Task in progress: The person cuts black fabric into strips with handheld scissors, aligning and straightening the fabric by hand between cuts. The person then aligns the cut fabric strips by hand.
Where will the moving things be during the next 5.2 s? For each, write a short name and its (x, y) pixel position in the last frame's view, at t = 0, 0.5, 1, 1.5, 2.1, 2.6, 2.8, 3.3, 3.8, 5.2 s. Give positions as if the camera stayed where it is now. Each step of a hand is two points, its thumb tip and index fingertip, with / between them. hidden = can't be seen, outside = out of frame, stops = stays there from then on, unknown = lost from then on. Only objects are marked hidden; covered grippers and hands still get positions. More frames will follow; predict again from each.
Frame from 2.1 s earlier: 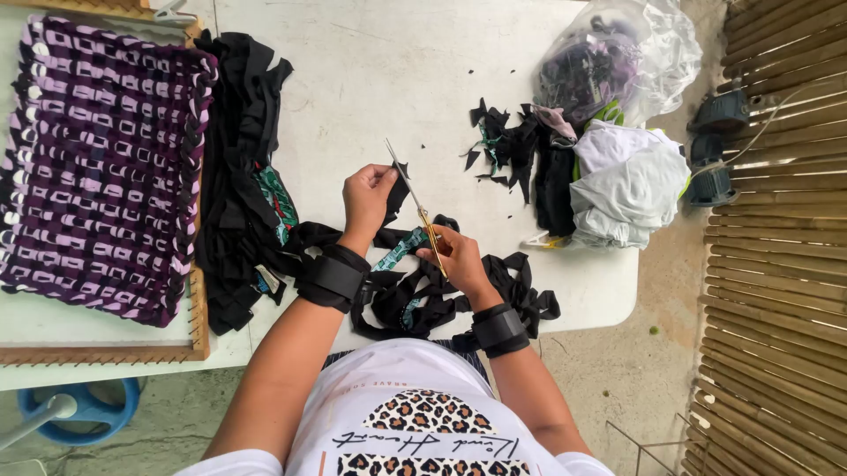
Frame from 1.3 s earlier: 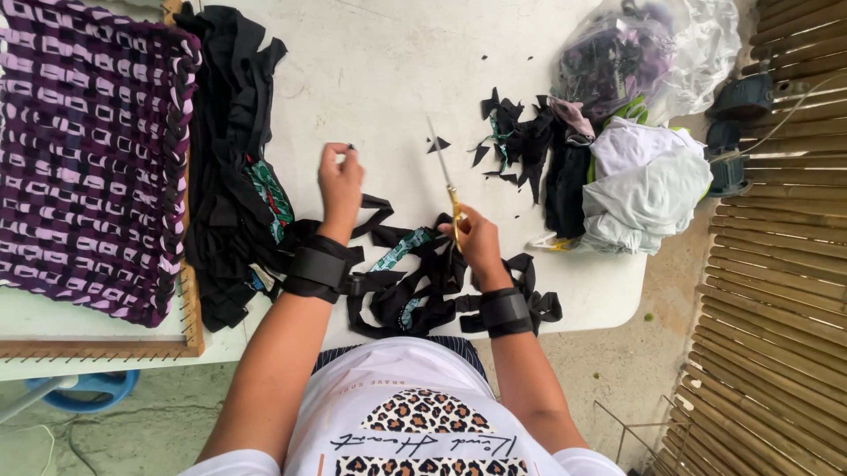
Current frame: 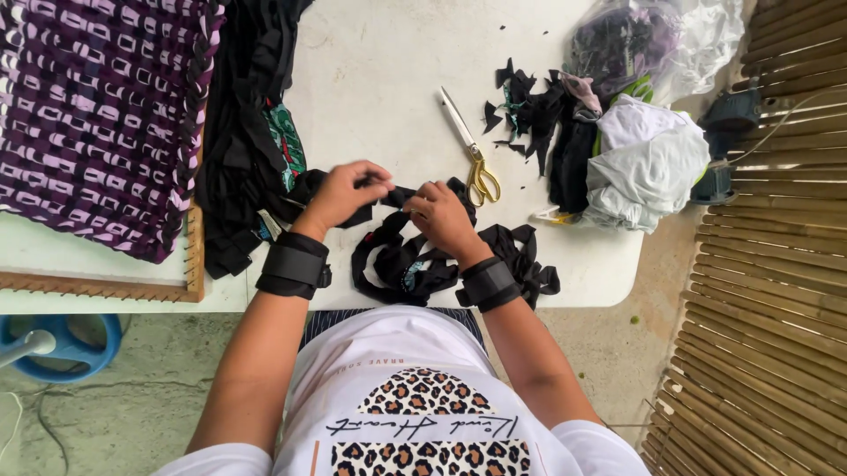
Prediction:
long black fabric strip with teal patches: (404, 238) (402, 230) (414, 223) (428, 225) (413, 231) (424, 233) (425, 234) (429, 233) (428, 234) (434, 229)
left hand: (385, 190)/(388, 179) (391, 166)/(389, 163) (371, 156)/(371, 149) (387, 165)/(381, 157) (392, 166)/(384, 159) (402, 187)/(391, 126) (404, 192)/(396, 129) (416, 176)/(415, 178) (421, 177)/(424, 164) (420, 175)/(415, 171)
right hand: (415, 219)/(407, 213) (402, 195)/(399, 154) (427, 199)/(423, 188) (455, 208)/(453, 208) (407, 187)/(402, 161) (432, 166)/(422, 165) (434, 161)/(423, 165) (448, 158)/(439, 162) (429, 174)/(424, 176) (433, 167)/(429, 167)

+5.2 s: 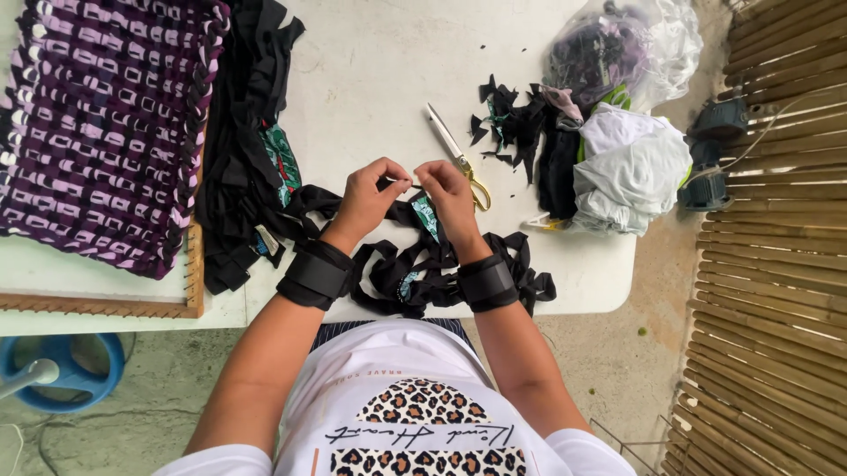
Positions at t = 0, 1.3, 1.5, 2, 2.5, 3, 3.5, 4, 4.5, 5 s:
left hand: (409, 182)/(404, 179) (410, 187)/(411, 185) (409, 192)/(410, 189) (408, 199)/(411, 197) (406, 199)/(403, 195) (404, 191)/(402, 189) (407, 188)/(406, 185) (407, 182)/(412, 189) (407, 193)/(407, 197) (409, 189)/(414, 196)
right hand: (422, 175)/(418, 174) (420, 185)/(418, 186) (417, 184)/(417, 186) (411, 193)/(411, 191) (414, 196)/(417, 191) (410, 198)/(409, 189) (414, 189)/(417, 189) (419, 188)/(416, 183) (415, 197)/(418, 192) (418, 196)/(422, 188)

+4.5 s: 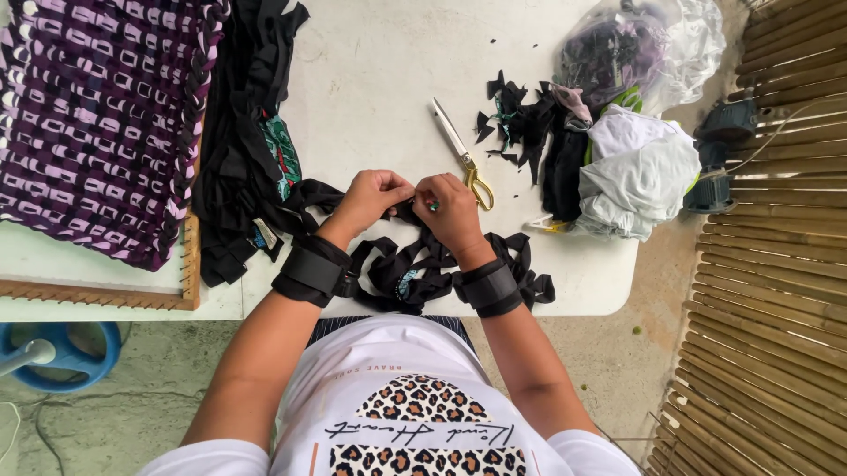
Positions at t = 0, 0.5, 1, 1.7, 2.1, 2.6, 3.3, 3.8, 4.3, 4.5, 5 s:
left hand: (410, 190)/(410, 194) (413, 186)/(417, 193) (411, 186)/(407, 183) (413, 182)/(408, 180) (411, 180)/(405, 176) (411, 174)/(405, 171) (411, 175)/(413, 168) (413, 178)/(413, 177) (414, 184)/(410, 181) (410, 184)/(404, 178) (411, 194)/(407, 189)
right hand: (419, 195)/(422, 189) (421, 194)/(426, 186) (421, 193)/(424, 186) (425, 186)/(428, 184) (422, 188)/(428, 187) (421, 183)/(426, 182) (428, 180)/(431, 178) (428, 185)/(432, 184) (429, 189)/(432, 186) (425, 194)/(429, 192) (432, 179)/(412, 201)

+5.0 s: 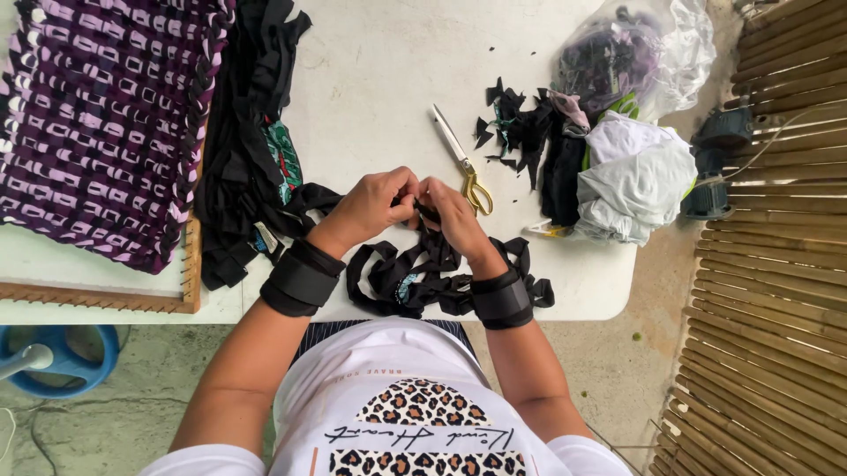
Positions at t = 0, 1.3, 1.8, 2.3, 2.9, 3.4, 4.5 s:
left hand: (413, 197)/(409, 192) (415, 227)/(414, 225) (404, 233)/(394, 246) (411, 222)/(411, 233) (409, 214)/(409, 227) (414, 206)/(419, 216) (415, 181)/(420, 182)
right hand: (435, 182)/(414, 204) (415, 240)/(422, 208) (411, 243)/(427, 244) (418, 227)/(413, 206) (412, 214)/(414, 212) (420, 194)/(418, 199) (420, 185)/(421, 194)

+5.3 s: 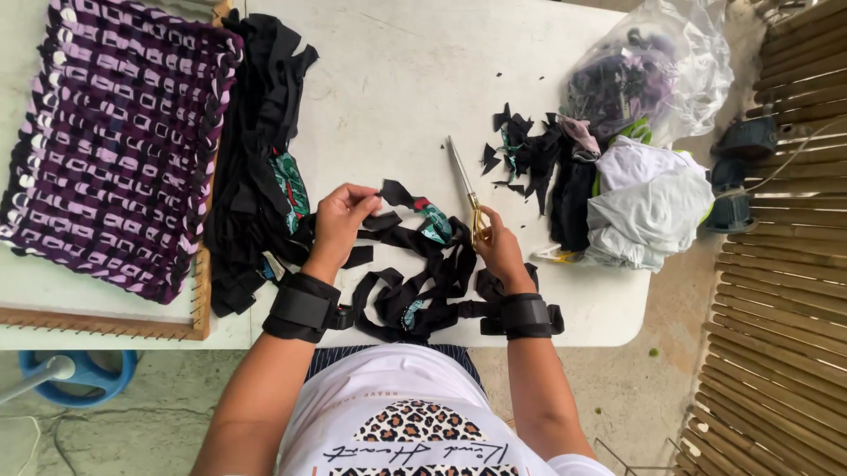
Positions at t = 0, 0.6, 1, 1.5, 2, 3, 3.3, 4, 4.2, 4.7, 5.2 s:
gold-handled scissors: (472, 200) (433, 232) (430, 235) (430, 232) (459, 211) (441, 208) (427, 224) (449, 218) (472, 205) (476, 192) (467, 202)
long black fabric strip with teal patches: (434, 251) (424, 272) (420, 272) (424, 268) (432, 272) (424, 266) (417, 262) (426, 260) (427, 253) (418, 252) (434, 276)
left hand: (375, 200)/(375, 195) (400, 200)/(399, 195) (408, 205)/(407, 201) (409, 205)/(410, 203) (410, 228)/(423, 207) (403, 201)/(408, 198) (405, 197)/(408, 197) (374, 191)/(376, 192) (314, 194)/(302, 187) (334, 210)/(321, 190) (436, 232)/(433, 231)
right hand: (477, 241)/(481, 207) (433, 286)/(442, 230) (432, 284)/(437, 233) (437, 277)/(440, 236) (442, 248)/(451, 212) (431, 245)/(442, 208) (422, 269)/(432, 230) (441, 250)/(454, 221) (462, 235)/(479, 201) (479, 236)/(485, 193) (447, 245)/(446, 232)

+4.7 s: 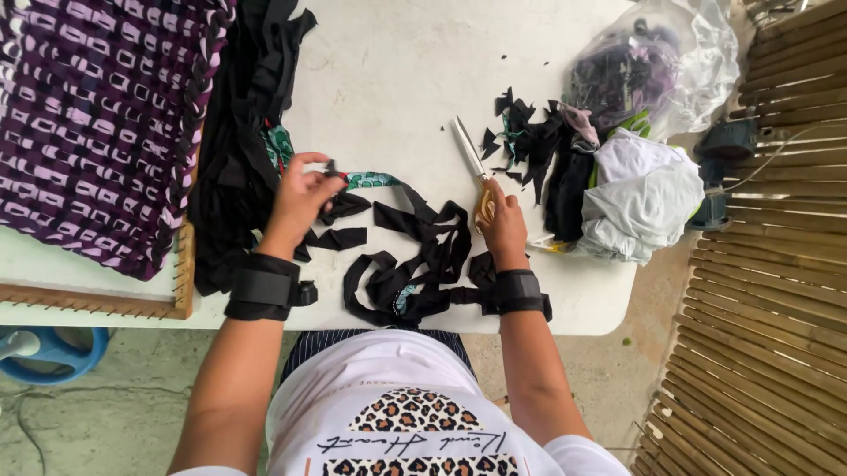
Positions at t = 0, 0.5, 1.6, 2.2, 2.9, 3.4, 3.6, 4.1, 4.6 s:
gold-handled scissors: (483, 177) (476, 194) stops
long black fabric strip with teal patches: (422, 233) (436, 258) (427, 266) (433, 251) (412, 259) (417, 260) (416, 256) (416, 254) (417, 249)
left hand: (340, 182)/(327, 161) (444, 213)/(440, 212) (422, 233)/(422, 230) (370, 214)/(373, 206) (367, 184)/(364, 185) (410, 182)/(406, 178) (418, 192)/(409, 184) (404, 216)/(393, 185) (423, 199)/(425, 176)
right hand: (480, 223)/(490, 180) (452, 228)/(451, 215) (429, 239)/(425, 235) (457, 223)/(460, 224) (416, 284)/(425, 280) (427, 198)/(424, 187) (430, 180)/(426, 184) (444, 169)/(442, 178) (457, 167)/(450, 173)

